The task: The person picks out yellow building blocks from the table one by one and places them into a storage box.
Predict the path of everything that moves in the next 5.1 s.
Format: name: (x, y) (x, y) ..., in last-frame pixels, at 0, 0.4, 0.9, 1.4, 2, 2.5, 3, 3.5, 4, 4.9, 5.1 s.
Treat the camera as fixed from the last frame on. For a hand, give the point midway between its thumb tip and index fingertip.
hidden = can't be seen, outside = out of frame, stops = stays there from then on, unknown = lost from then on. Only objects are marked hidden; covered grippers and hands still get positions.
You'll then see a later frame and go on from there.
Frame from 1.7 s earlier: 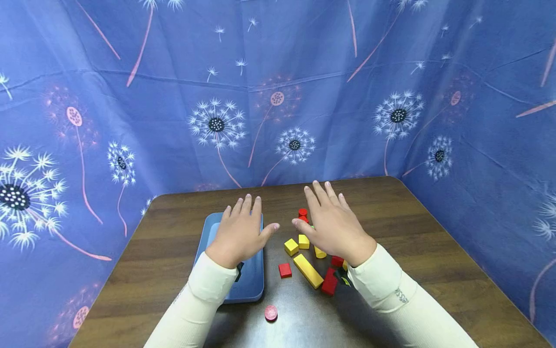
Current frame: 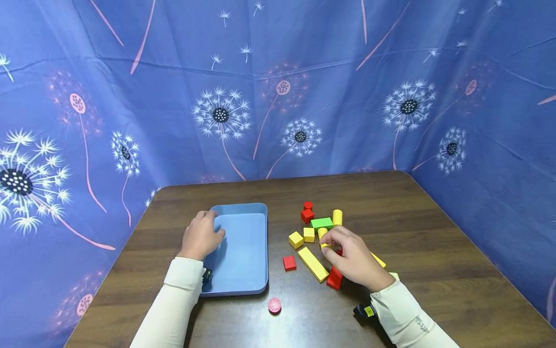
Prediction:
long flat yellow block: (313, 264) (313, 264) (311, 264) (312, 264) (312, 263) (313, 258) (315, 249) (318, 247) (312, 248) (288, 250) (282, 248)
left hand: (223, 223) (216, 227) (218, 237) stops
right hand: (328, 250) (321, 260) (317, 268) (317, 271) (319, 267) (320, 258) (322, 249) (318, 248) (311, 252) (288, 253) (282, 252)

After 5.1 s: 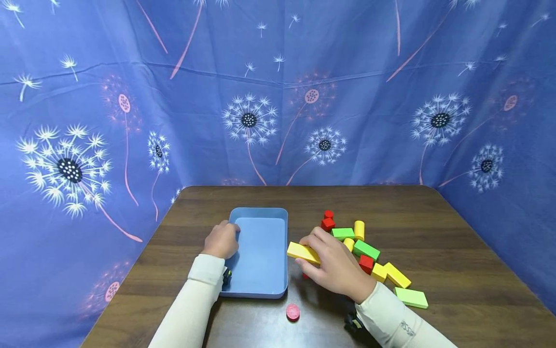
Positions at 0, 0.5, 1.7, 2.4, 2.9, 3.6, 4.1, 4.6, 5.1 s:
long flat yellow block: (305, 253) (298, 254) (283, 266) (282, 271) (277, 271) (271, 268) (262, 274) stops
right hand: (305, 257) (298, 256) (286, 271) (286, 275) (284, 275) (282, 275) (284, 278) stops

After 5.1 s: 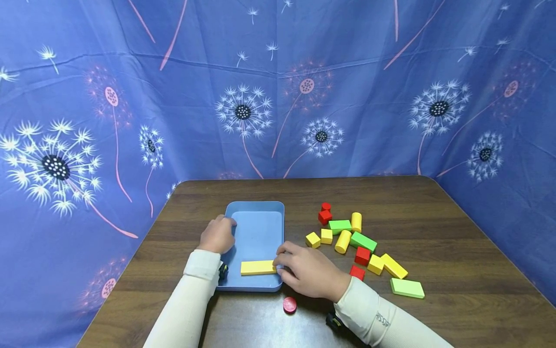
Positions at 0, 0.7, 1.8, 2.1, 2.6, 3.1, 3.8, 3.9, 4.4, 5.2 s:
yellow cube: (313, 241) hidden hidden (309, 240) (308, 240) (309, 240) (308, 240) (307, 241) (299, 237) (289, 229)
right hand: (281, 273) (292, 252) (310, 243) (311, 243) (313, 244) (315, 244) (316, 244) (315, 245) (306, 242) (294, 231)

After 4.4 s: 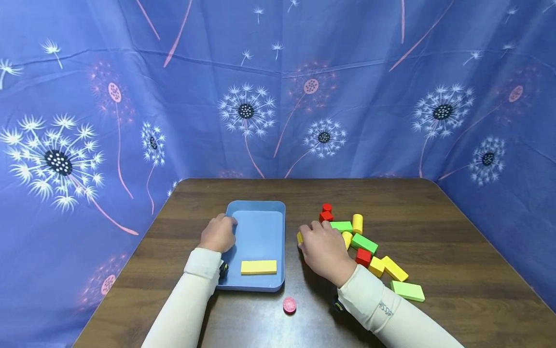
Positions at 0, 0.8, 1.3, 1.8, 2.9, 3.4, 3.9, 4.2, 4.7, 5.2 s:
yellow cube: (301, 238) (292, 229) (280, 231) (271, 236) (272, 246) stops
right hand: (308, 243) (296, 231) (283, 233) (275, 239) (276, 250) stops

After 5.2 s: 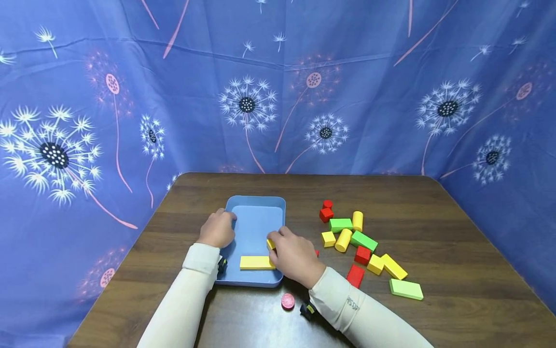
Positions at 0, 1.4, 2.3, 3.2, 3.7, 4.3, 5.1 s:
right hand: (274, 248) (274, 248) (280, 243) (297, 248) (306, 248) (316, 246) (326, 247)

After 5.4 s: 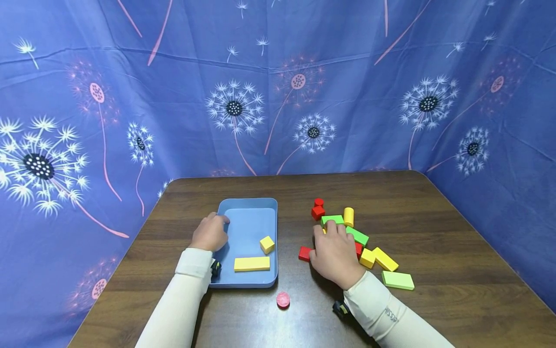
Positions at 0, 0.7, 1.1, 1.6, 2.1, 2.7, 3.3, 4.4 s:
yellow cube: (323, 233) (323, 234) (323, 235) (318, 238) (312, 239) (312, 241) (312, 240) (304, 231)
right hand: (320, 242) (323, 244) (321, 246) (318, 246) (318, 243) (318, 242) (318, 241) (310, 234)

